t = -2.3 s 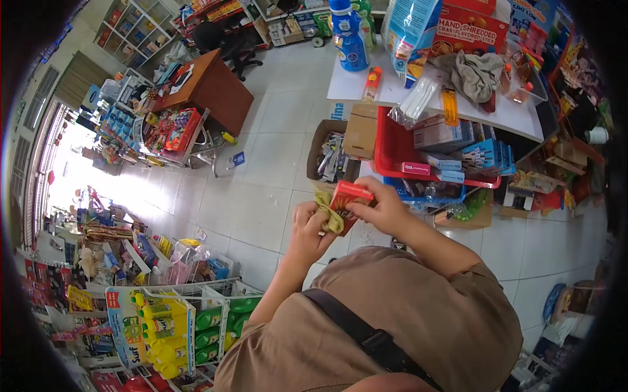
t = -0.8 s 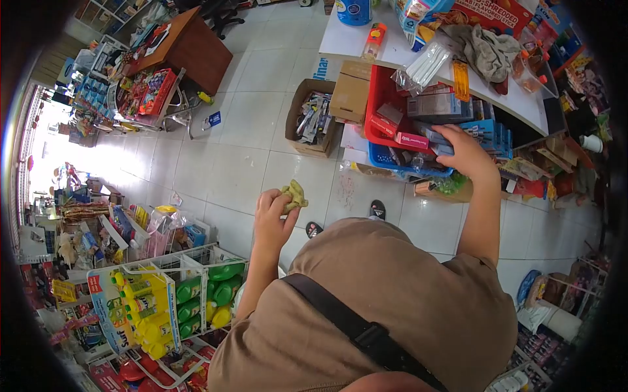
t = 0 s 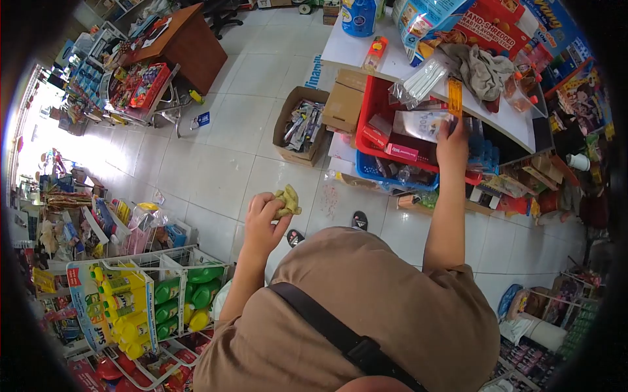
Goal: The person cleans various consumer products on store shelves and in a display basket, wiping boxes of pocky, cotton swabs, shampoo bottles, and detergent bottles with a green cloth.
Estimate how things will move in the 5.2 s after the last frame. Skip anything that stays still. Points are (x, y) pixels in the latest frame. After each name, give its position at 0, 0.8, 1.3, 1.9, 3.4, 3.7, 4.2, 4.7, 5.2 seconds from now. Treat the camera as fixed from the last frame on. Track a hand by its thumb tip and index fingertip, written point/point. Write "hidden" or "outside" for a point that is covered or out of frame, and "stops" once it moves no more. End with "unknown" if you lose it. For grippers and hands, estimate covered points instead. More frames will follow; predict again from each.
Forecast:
green cloth: (287, 201) (283, 203) (275, 205) (298, 176) (283, 194) (286, 183) (297, 152) (285, 174) (320, 143)
red Pocky box: hidden hidden (388, 85) (320, 179) (279, 203) (283, 197) (280, 177) (268, 162) (301, 168)
left hand: (288, 215)/(282, 205) (284, 216)/(277, 206) (253, 200)/(257, 190) (303, 210)/(291, 174) (277, 220)/(273, 199) (261, 203)/(272, 190) (252, 196)/(256, 182) (285, 204)/(257, 175) (291, 212)/(282, 183)
right hand: (444, 122)/(457, 119) (439, 64)/(445, 41) (447, 86)/(455, 69) (353, 163)/(346, 150) (291, 209)/(279, 188) (290, 199)/(279, 180) (300, 173)/(292, 148) (282, 185)/(281, 157) (314, 154)/(319, 124)

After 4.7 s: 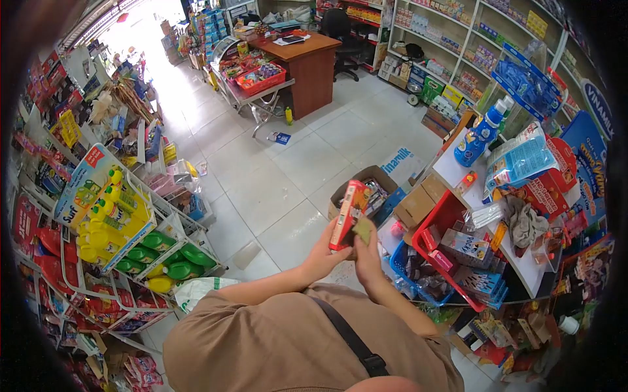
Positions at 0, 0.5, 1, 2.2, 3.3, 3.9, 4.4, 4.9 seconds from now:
green cloth: (362, 229) (403, 223) (396, 240) (341, 249) (355, 255) (385, 228) (334, 222) (354, 248)
red Pocky box: (348, 214) (371, 233) (372, 236) (448, 238) (438, 235) hidden hidden hidden
blue Ticky biscuit stick box: (479, 282) (479, 282) (479, 282) (479, 282) (481, 280) (406, 265) (382, 259) (370, 262)
left hand: (352, 250)/(342, 217) (355, 258)/(356, 234) (353, 258)/(365, 251) (329, 239)/(332, 251) (345, 244)/(345, 255) (368, 290)/(379, 244) (331, 284)/(342, 225) (325, 288)/(361, 256)
right hand: (356, 236)/(365, 216) (398, 229)/(408, 210) (389, 245)/(393, 223) (455, 257)/(463, 245) (484, 293)/(507, 276) (420, 295)/(454, 258) (401, 282)/(429, 246) (364, 276)/(366, 252)

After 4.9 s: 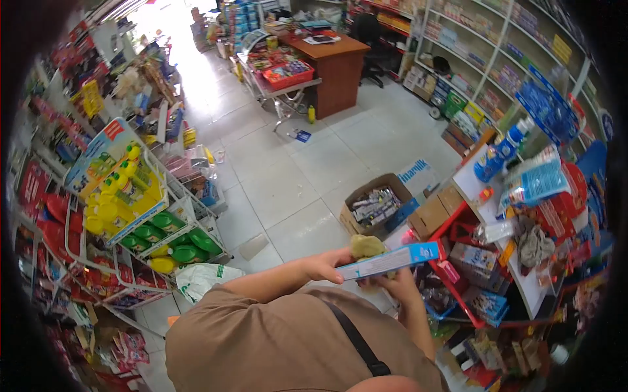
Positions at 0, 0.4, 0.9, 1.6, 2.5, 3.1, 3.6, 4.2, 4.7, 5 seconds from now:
green cloth: (368, 249) (420, 235) (409, 225) (365, 235) (414, 241) (372, 256) (390, 244) (397, 244) (382, 244) (378, 250)
blue Ticky biscuit stick box: (388, 262) (363, 210) (382, 235) hidden (382, 240) (356, 229) (364, 254) (376, 274) (354, 248) (359, 266)
left hand: (340, 283)/(376, 256) (339, 235)/(355, 217) (355, 238)/(373, 255) (360, 258)/(369, 243) (350, 255)/(376, 250) (343, 219)/(366, 229) (367, 249)/(374, 225) (373, 283)/(380, 237) (328, 253)/(363, 230) (339, 234)/(367, 239)
right hand: (375, 277)/(379, 255) (411, 254)/(426, 235) (396, 238)/(408, 228) (364, 255)/(372, 247) (404, 247)/(412, 227) (369, 269)/(375, 252) (379, 261)/(388, 238) (395, 256)/(394, 249) (393, 239)/(381, 237) (390, 271)/(374, 254)

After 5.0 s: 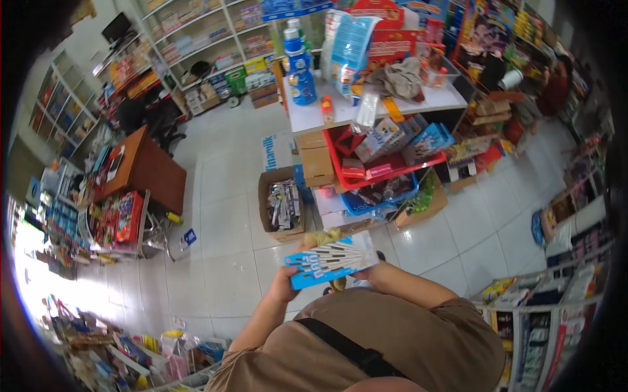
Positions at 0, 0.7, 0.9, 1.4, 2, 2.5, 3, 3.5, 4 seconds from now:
green cloth: (324, 238) (308, 269) (340, 266) (352, 216) (360, 220) (345, 220) (315, 223) (342, 233) (351, 194)
blue Ticky biscuit stick box: (332, 261) (317, 236) (347, 234) (423, 150) (410, 151) stops
blue Ticky biscuit stick box: hidden hidden hidden (440, 127) (435, 133) (433, 137) (437, 156) (323, 207) (299, 199)
left hand: (291, 271)/(308, 243) (301, 244)/(302, 233) (335, 239)/(335, 230) (339, 215)/(340, 209) (357, 222)/(351, 216) (341, 223)/(336, 214) (312, 234)/(303, 217) (316, 239)/(311, 215) (297, 228)/(289, 215)
right hand: (349, 234)/(326, 243) (364, 233)/(361, 207) (356, 253)/(337, 227) (421, 157)/(437, 134) (437, 142)/(432, 116) (438, 142)/(433, 124) (463, 166)/(467, 150) (360, 231)/(363, 181) (362, 211)/(359, 190)

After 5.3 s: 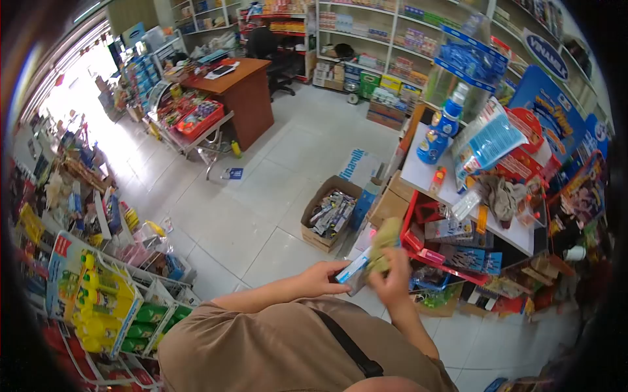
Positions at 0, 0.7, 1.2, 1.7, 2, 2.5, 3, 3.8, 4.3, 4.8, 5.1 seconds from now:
green cloth: (384, 246) (374, 248) (380, 239) (415, 229) (343, 226) (338, 229) (399, 234) (377, 259) (356, 273) (342, 248) (329, 232)
blue Ticky biscuit stick box: (357, 268) (353, 270) (353, 235) (372, 234) (376, 221) (368, 218) (362, 269) (363, 288) (367, 301) (360, 269) (376, 261)
left hand: (348, 289)/(359, 266) (336, 282)/(350, 258) (335, 261)/(336, 226) (347, 269)/(351, 229) (350, 258)/(351, 222) (345, 244)/(349, 219) (334, 266)/(350, 252) (345, 279)/(353, 238) (353, 292)/(371, 254) (345, 258)/(346, 246) (334, 241)/(333, 231)
right hand: (375, 271)/(382, 251) (372, 259)/(381, 238) (376, 264)/(385, 245) (401, 249)/(415, 231) (379, 255)/(386, 235) (363, 261)/(368, 241) (412, 254)/(411, 238) (400, 251)/(384, 252) (374, 262)/(358, 256) (385, 275)/(380, 261) (388, 272)/(396, 261)

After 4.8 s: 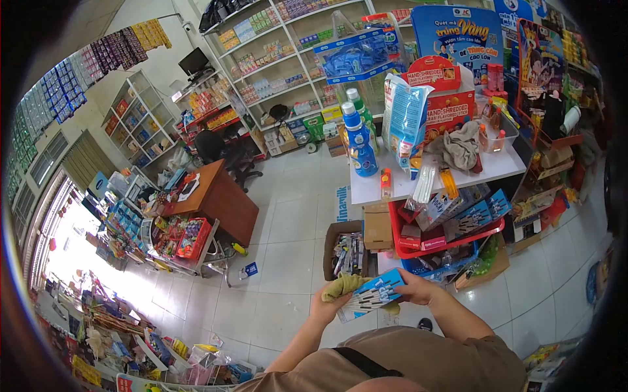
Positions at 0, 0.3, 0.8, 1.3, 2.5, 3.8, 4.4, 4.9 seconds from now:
green cloth: (343, 287) (328, 281) (347, 294) (347, 290) (342, 294) (336, 290) (337, 294) (345, 298)
blue Ticky biscuit stick box: (372, 295) (384, 280) (395, 286) (483, 215) (461, 230) stops
blue Ticky biscuit stick box: (498, 204) (498, 204) (498, 204) (498, 204) (485, 206) (495, 224) (368, 274) (370, 273)
left hand: (350, 294)/(346, 284) (335, 286)/(331, 278) (351, 295)/(349, 285) (348, 290)/(346, 281) (346, 296)/(343, 285) (336, 291)/(338, 287) (356, 309)/(350, 283) (352, 310)/(351, 285)
right hand: (393, 288)/(385, 278) (397, 284)/(401, 268) (412, 294)/(411, 274) (490, 229)/(506, 213) (482, 217)/(491, 206) (510, 229)/(530, 215) (360, 290)/(365, 266) (368, 279)/(373, 256)

